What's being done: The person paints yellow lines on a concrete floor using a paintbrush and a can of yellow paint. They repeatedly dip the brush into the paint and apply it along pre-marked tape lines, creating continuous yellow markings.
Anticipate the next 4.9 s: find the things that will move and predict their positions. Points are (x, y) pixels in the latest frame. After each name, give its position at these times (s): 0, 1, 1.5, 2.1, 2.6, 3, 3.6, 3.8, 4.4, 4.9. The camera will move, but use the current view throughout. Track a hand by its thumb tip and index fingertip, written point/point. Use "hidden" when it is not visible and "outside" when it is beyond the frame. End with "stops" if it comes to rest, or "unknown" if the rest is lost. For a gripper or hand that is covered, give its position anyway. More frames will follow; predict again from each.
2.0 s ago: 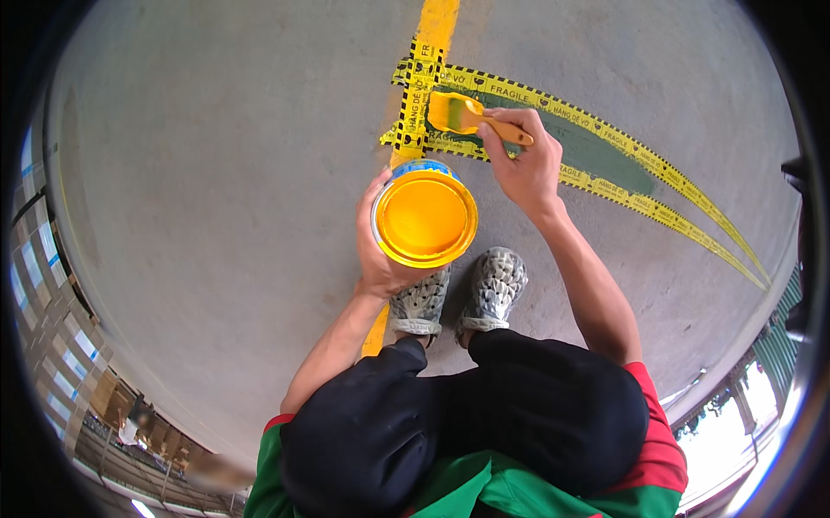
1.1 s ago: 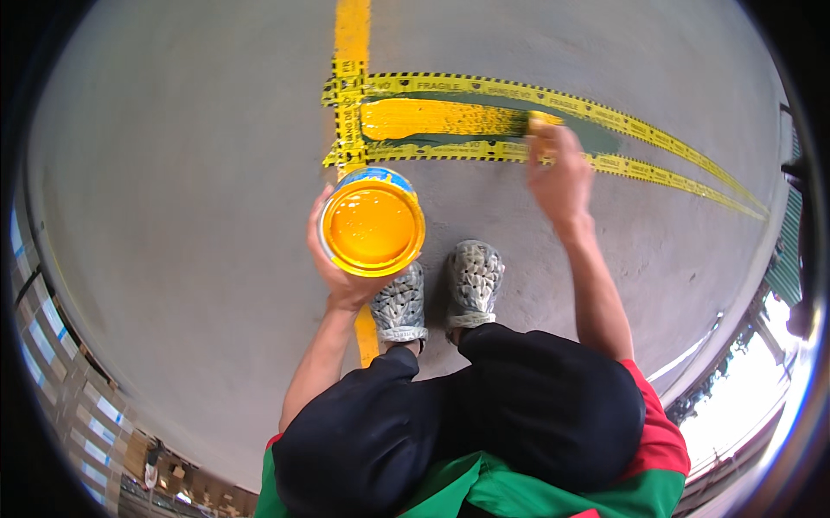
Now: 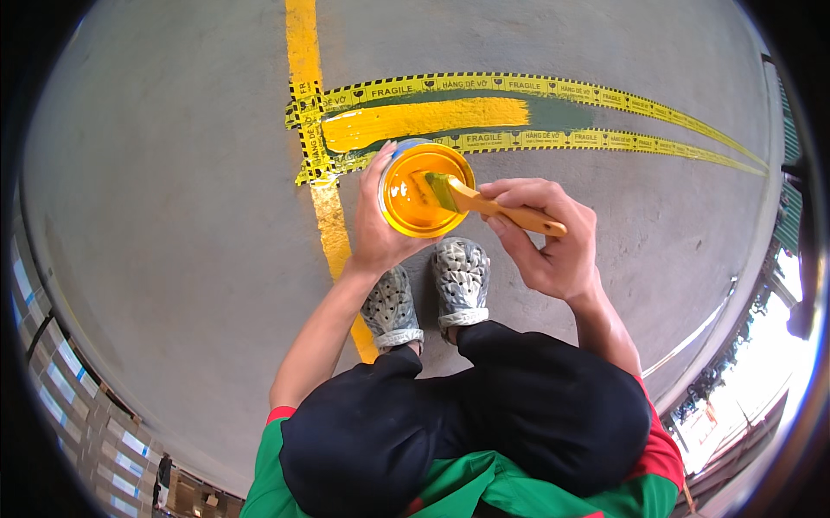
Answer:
open can of yellow paint: (427, 189) (412, 188) (397, 196) (401, 199) (389, 214) (344, 239) (340, 238) (329, 246) (327, 245) (310, 269)
paintbrush with orange handle: (475, 202) (556, 120) (520, 120) (575, 122) (514, 116) (418, 129) (503, 122) (406, 136) (499, 126) (360, 118)
left hand: (447, 226)/(388, 154) (436, 220)/(377, 153) (429, 232)/(358, 164) (432, 237)/(361, 163) (424, 250)/(345, 184) (391, 270)/(298, 218) (390, 271)/(293, 218) (382, 276)/(282, 229) (379, 272)/(278, 229) (362, 292)/(262, 262)
right hand: (496, 220)/(501, 200) (582, 124)/(581, 119) (549, 123)/(548, 116) (598, 123)/(596, 117) (502, 135)/(504, 126) (425, 138)/(428, 123) (495, 135)/(492, 125) (412, 143)/(411, 135) (488, 136)/(491, 127) (369, 114)/(376, 101)

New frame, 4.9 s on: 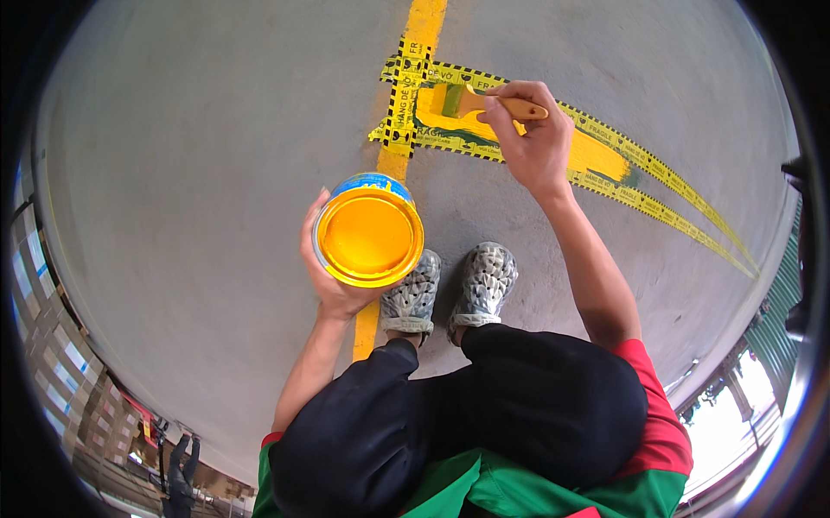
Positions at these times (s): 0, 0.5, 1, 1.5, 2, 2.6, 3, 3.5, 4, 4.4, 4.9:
open can of yellow paint: (368, 232) (387, 229) (396, 223) (410, 222) (439, 217) (506, 203) (573, 163) (579, 143) (597, 177) (605, 192) (642, 213)
paintbrush with orange handle: (477, 102) (510, 120) (578, 154) (599, 169) (615, 180) (646, 182) (669, 206) (637, 183) (649, 185) (654, 195) (698, 241)
left hand: (411, 271)/(317, 207) (426, 270)/(338, 198) (431, 266)/(347, 192) (441, 265)/(367, 185) (459, 261)/(407, 173) (507, 245)/(500, 147) (573, 217)/(559, 104) (575, 199)/(573, 84) (590, 224)/(598, 131) (594, 236)/(609, 148) (627, 245)/(653, 175)
right hand: (488, 104)/(498, 95) (536, 129)/(537, 121) (601, 163)/(601, 155) (622, 180)/(619, 171) (636, 189)/(634, 182) (665, 193)/(663, 186) (677, 209)/(678, 205) (639, 193)/(642, 186) (643, 193)/(644, 192) (660, 197)/(661, 193) (699, 253)/(710, 247)

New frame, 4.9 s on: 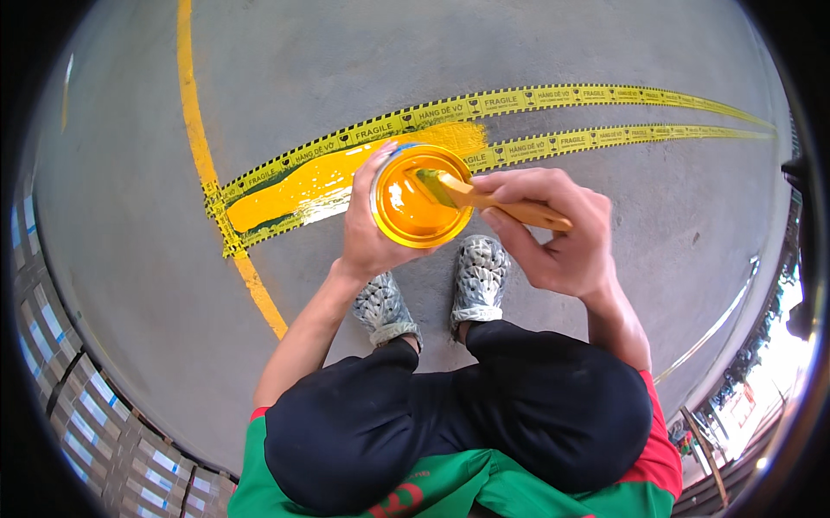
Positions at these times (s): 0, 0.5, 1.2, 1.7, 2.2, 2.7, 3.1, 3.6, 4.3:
open can of yellow paint: (421, 196) (462, 163) (437, 174) (390, 208) (380, 215) (377, 218) (380, 217) (378, 217) (373, 221)
paintbrush with orange handle: (472, 197) (538, 160) (547, 131) (487, 145) (582, 131) (572, 130) (547, 120) (540, 130) (546, 116)
left hand: (443, 237)/(387, 152) (476, 197)/(436, 120) (454, 206)/(408, 136) (423, 245)/(352, 174) (418, 255)/(339, 183) (417, 259)/(338, 186) (417, 258)/(339, 186) (416, 258)/(340, 186) (412, 258)/(332, 190)
right hand: (503, 208)/(506, 191) (585, 162)/(585, 148) (576, 133)/(575, 128) (490, 157)/(493, 146) (598, 132)/(597, 128) (588, 130)/(589, 125) (571, 119)/(569, 114) (535, 138)/(538, 131) (563, 121)/(564, 115)

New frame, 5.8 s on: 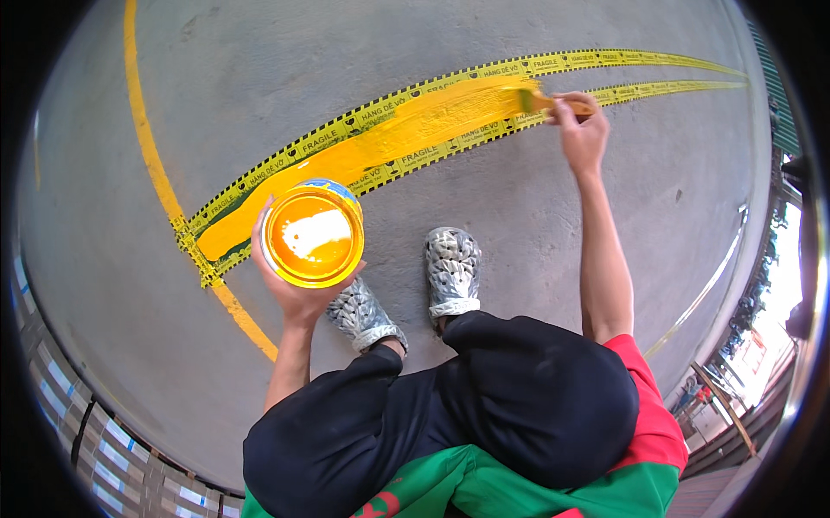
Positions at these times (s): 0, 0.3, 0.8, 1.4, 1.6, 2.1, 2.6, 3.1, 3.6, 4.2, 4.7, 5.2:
open can of yellow paint: (313, 234) (318, 232) (316, 234) (313, 235) (311, 236) (291, 245) (286, 236) (311, 234) (340, 221) (340, 200) (336, 242) (351, 238)
paintbrush with orange handle: (545, 102) (507, 114) (587, 90) (538, 89) (557, 87) (370, 140) (558, 78) (554, 85) (555, 85) (432, 41) (172, 234) (221, 201)
left hand: (363, 266)/(265, 213) (364, 262)/(270, 210) (363, 265)/(269, 214) (363, 266)/(267, 215) (361, 266)/(263, 217) (344, 270)/(245, 230) (339, 263)/(239, 221) (353, 266)/(260, 208) (376, 258)/(296, 184) (380, 239)/(290, 174) (373, 265)/(294, 216) (384, 268)/(315, 206)
right hand: (551, 101)/(550, 96) (509, 119)/(509, 114) (585, 91)/(586, 86) (553, 84)/(553, 81) (553, 87)/(552, 80) (386, 133)/(386, 125) (567, 74)/(566, 71) (571, 77)/(569, 74) (567, 80)/(569, 77) (449, 27)/(452, 25) (178, 233)/(174, 223) (229, 201)/(225, 189)

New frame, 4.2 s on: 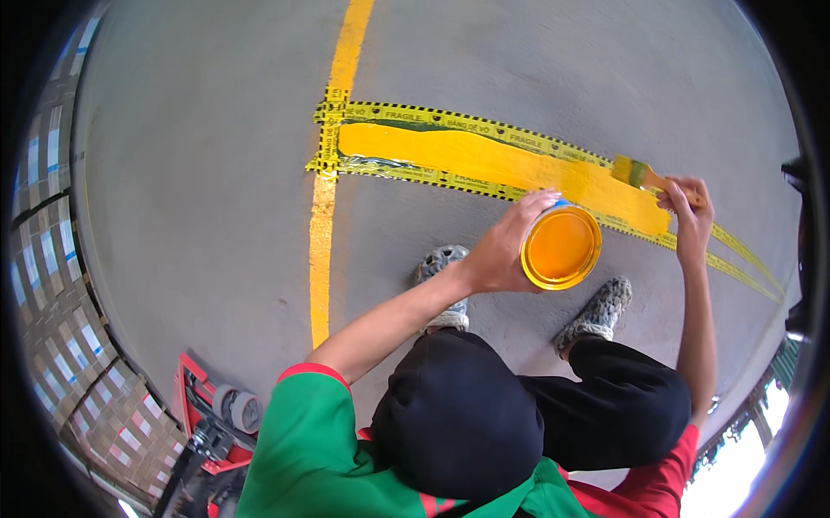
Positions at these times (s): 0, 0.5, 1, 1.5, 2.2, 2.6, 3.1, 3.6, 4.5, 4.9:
open can of yellow paint: (562, 245) (519, 264) (530, 268) (553, 282) (577, 242) (641, 258) (679, 311) (676, 289) (665, 290) (666, 289)
paintbrush with orange handle: (654, 180) (350, 128) (424, 142) (562, 161) (669, 222) (679, 253) (667, 295) (707, 297) (671, 277) (712, 295)
left hand: (553, 285)/(554, 201) (524, 296)/(509, 222) (528, 302)/(527, 227) (543, 311)/(557, 247) (564, 270)/(587, 205) (624, 283)/(657, 231) (659, 321)/(701, 311) (660, 308)/(690, 272) (648, 310)/(679, 275) (651, 311)/(678, 272)
right hand: (672, 185)/(670, 182) (360, 134)/(360, 121) (435, 151)/(438, 137) (578, 175)/(577, 163) (677, 239)/(678, 228) (688, 261)/(687, 255) (670, 298)/(672, 295) (702, 302)/(704, 296) (675, 283)/(676, 277) (709, 293)/(710, 290)

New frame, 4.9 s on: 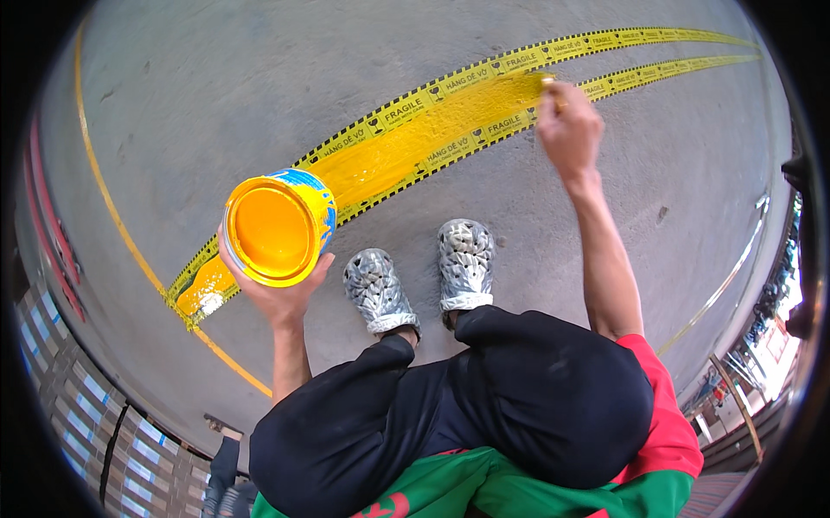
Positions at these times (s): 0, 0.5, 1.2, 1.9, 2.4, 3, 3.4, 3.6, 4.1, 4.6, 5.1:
open can of yellow paint: (278, 228) (268, 224) (266, 210) (263, 196) (337, 294) (291, 289) (292, 276) (302, 268) (363, 231) (334, 221) (286, 245)
paintbrush with orange handle: (551, 91) (510, 90) (480, 105) (458, 97) (548, 191) (541, 180) (438, 217) (498, 133) (391, 219) (495, 150) (401, 201)
right hand: (538, 95)/(538, 91) (502, 94)/(503, 92) (478, 99)/(486, 109) (451, 106)/(461, 111) (549, 189)/(555, 200) (543, 179)/(554, 191) (455, 215)/(461, 210) (539, 145)/(543, 134) (431, 208)/(441, 181) (530, 129)/(531, 130) (407, 205)/(406, 201)

